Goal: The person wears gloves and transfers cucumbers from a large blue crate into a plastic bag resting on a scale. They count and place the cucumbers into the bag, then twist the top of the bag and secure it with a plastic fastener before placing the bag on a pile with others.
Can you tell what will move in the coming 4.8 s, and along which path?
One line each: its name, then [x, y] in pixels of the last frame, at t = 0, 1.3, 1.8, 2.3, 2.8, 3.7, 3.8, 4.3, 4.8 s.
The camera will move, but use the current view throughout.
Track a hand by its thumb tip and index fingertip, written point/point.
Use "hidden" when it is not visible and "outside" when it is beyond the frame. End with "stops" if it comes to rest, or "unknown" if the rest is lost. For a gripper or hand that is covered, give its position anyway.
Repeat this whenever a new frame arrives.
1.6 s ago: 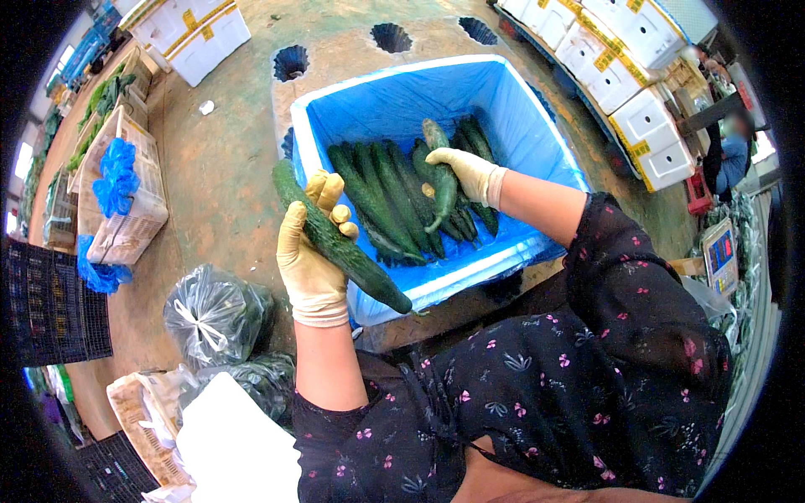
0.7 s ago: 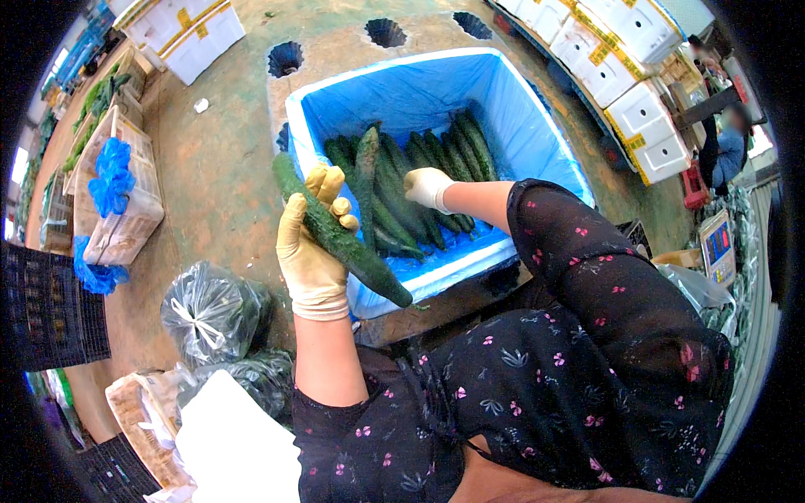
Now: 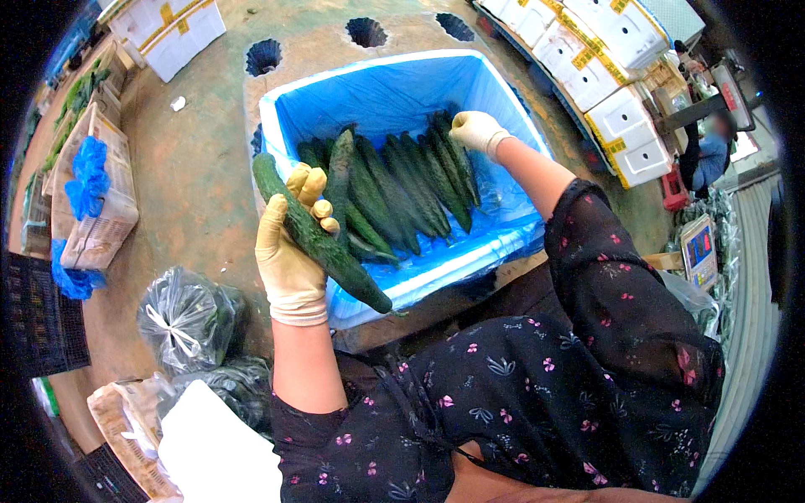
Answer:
right hand: [450, 134]/[454, 135] [543, 144]/[540, 142] [527, 140]/[511, 130] [432, 193]/[463, 151] [414, 192]/[424, 169] [436, 161]/[437, 157] [439, 173]/[439, 164] [440, 173]/[437, 152] [453, 171]/[463, 166]

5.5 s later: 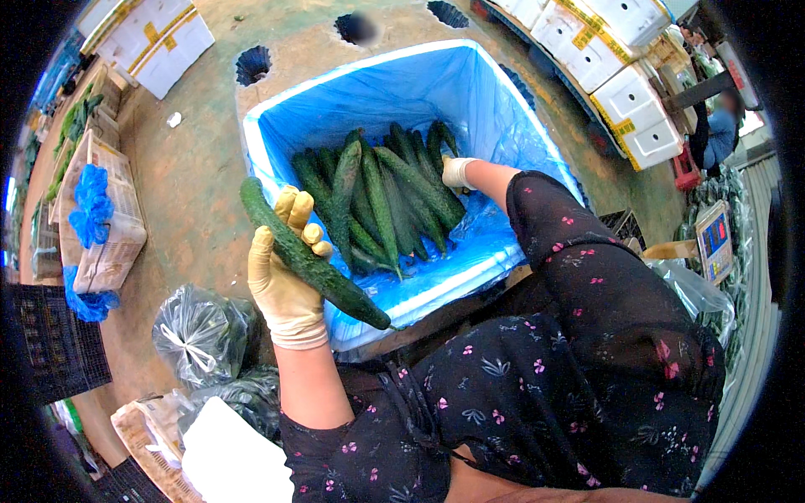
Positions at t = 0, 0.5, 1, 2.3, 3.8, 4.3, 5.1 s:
dark green cucumber: [309, 264] [311, 260] [310, 266] [304, 282] [324, 299] [326, 299] [308, 295]
curved bumpy cucumber: [435, 146] [457, 159] [464, 117] [307, 247] [271, 220] [274, 220] [285, 249]
thick cucumber with stem: hidden hidden [444, 163] [442, 148] [262, 245] [259, 247] [248, 260]
left hand: [261, 230]/[289, 192] [261, 225]/[290, 188] [268, 228]/[288, 190] [241, 239]/[266, 191] [227, 257]/[255, 191] [225, 259]/[250, 192] [201, 267]/[247, 203]
right hand: [444, 177]/[444, 165] [440, 165]/[450, 170] [469, 149]/[456, 138] [439, 166]/[450, 152] [399, 128]/[406, 138] [426, 203]/[442, 194] [387, 211]/[383, 207]

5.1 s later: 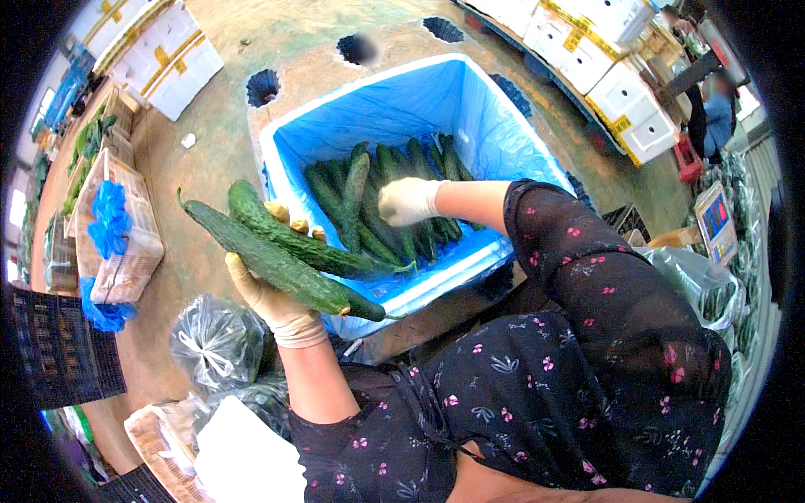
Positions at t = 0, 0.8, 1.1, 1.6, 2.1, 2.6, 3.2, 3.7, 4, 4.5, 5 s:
dark green cucumber: [321, 287] [325, 290] [326, 290] [328, 289] [328, 292] [328, 296] [328, 295] [333, 296] [342, 281] [380, 273] [440, 243]
curved bumpy cucumber: [299, 245] [302, 237] [304, 236] [308, 236] [307, 238] [306, 240] [306, 239] [307, 235] [299, 210] [329, 184] [480, 197]
thick cucumber with stem: [267, 258] [275, 252] [277, 251] [280, 252] [278, 254] [277, 257] [280, 254] [284, 252] [299, 237] [335, 219] [459, 205]
slender green cucumber: hidden hidden hidden hidden hidden [411, 188] [414, 187] [382, 143] [321, 141] [341, 159] [500, 152]
right hand: [394, 218]/[390, 215] [447, 185]/[452, 185] [429, 181]/[444, 180] [431, 148]/[428, 163] [443, 187]/[448, 181] [411, 209]/[420, 192] [405, 190]/[404, 175] [369, 152]/[371, 156] [295, 152]/[308, 163] [348, 165]/[323, 190] [492, 301]/[447, 210]

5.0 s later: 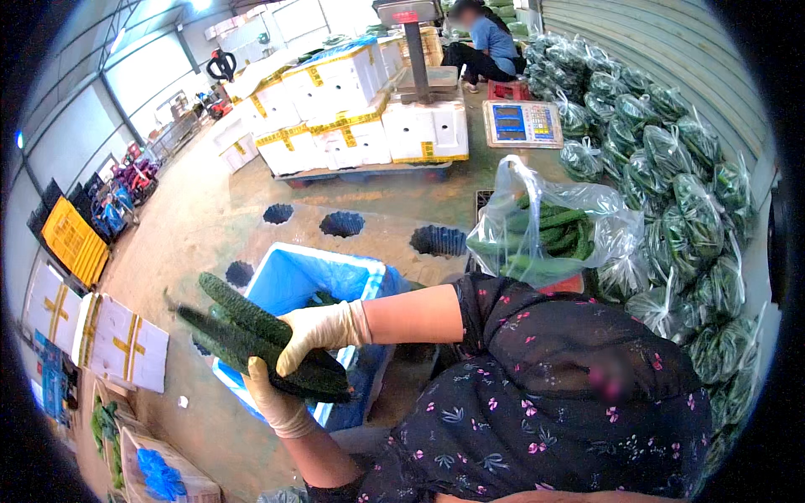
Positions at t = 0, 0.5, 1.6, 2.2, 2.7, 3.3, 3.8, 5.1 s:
dark green cucumber: [264, 371] [331, 330] hidden hidden hidden hidden hidden hidden
curved bumpy cucumber: [264, 342] [321, 307] [653, 155] [606, 152] [521, 199] [621, 155] [557, 256] hidden
thick cucumber with stem: [258, 352] [337, 293] [674, 173] [628, 168] [538, 204] hidden hidden hidden
slender green cucumber: [255, 319] [350, 309] [662, 163] [621, 161] [531, 200] [640, 141] [572, 244] hidden
clear plastic bag of cucumbers: [541, 235] [541, 235] [541, 235] [542, 238] [556, 228] [547, 227] stops
left hand: [242, 363]/[253, 331] [297, 294]/[316, 282] [509, 214]/[480, 205] [514, 201]/[503, 199] [479, 153]/[497, 152] [472, 165]/[484, 161] [468, 166]/[483, 164] [458, 168]/[483, 165]
right hand: [284, 379]/[255, 357] [347, 317]/[318, 316] [689, 173]/[659, 138] [600, 187]/[601, 164] [550, 241]/[546, 199] [638, 169]/[601, 151] [567, 205]/[536, 224] [593, 156]/[593, 154]

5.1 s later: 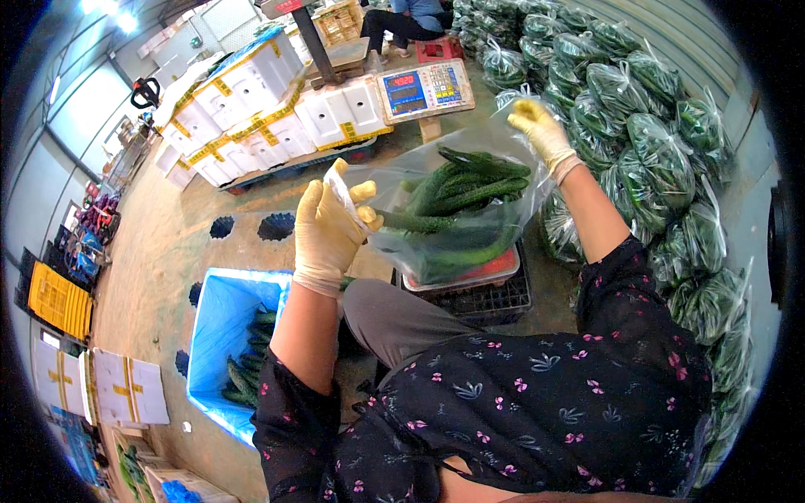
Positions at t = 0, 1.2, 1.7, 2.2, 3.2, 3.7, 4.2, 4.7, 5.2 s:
clear plastic bag of cucumbers: [459, 204] [454, 199] [456, 193] [458, 198] [446, 193] [457, 184] [451, 191] stops
long green cucumber: hidden hidden hidden hidden hidden hidden hidden [422, 191] [456, 108]
left hand: [310, 181]/[350, 163] [310, 190]/[363, 173] [336, 195]/[363, 182] [329, 201]/[366, 186] [332, 228]/[359, 194] [318, 223]/[354, 195] [307, 219]/[352, 192] [316, 222]/[357, 196] [321, 215]/[353, 186]
right hand: [511, 111]/[512, 108] [451, 153]/[450, 135] [501, 154]/[488, 141] [474, 172]/[466, 159] [439, 226]/[437, 224] [445, 262]/[425, 250] [448, 192]/[443, 188] [440, 186]/[426, 184] [470, 136]/[466, 109]

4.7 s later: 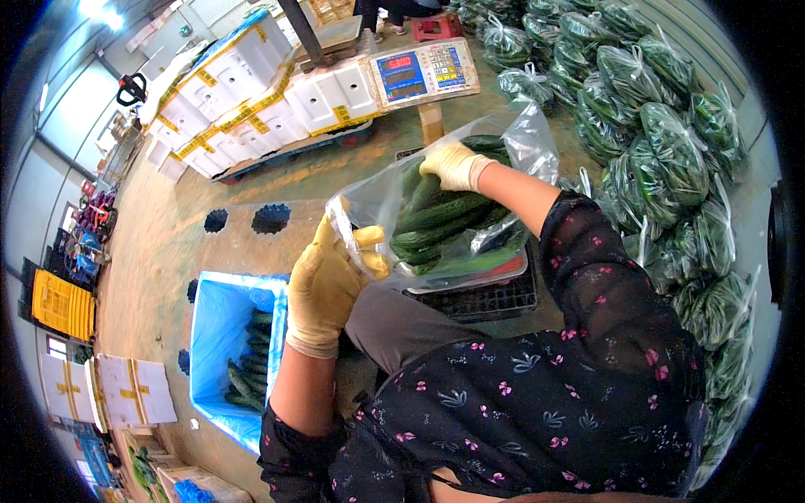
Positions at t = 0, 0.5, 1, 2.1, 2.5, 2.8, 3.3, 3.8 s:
long green cucumber: [424, 191] [468, 108] [518, 96] [422, 187] [409, 195] stops
straight bumpy cucumber: hidden hidden hidden [438, 210] [438, 210] [440, 213] [473, 204] [396, 225]
left hand: [302, 242]/[349, 203] [307, 235]/[344, 192] [304, 252]/[319, 218] [373, 242]/[363, 218] [357, 227]/[358, 196] [360, 235]/[357, 195] [353, 234]/[351, 204] [329, 268]/[321, 243]
right hand: [442, 177]/[427, 175] [479, 129]/[474, 97] [474, 101]/[473, 65] [457, 165]/[438, 157] [434, 168]/[425, 166] [460, 222]/[446, 201] [524, 201]/[508, 189] [475, 257]/[448, 224]

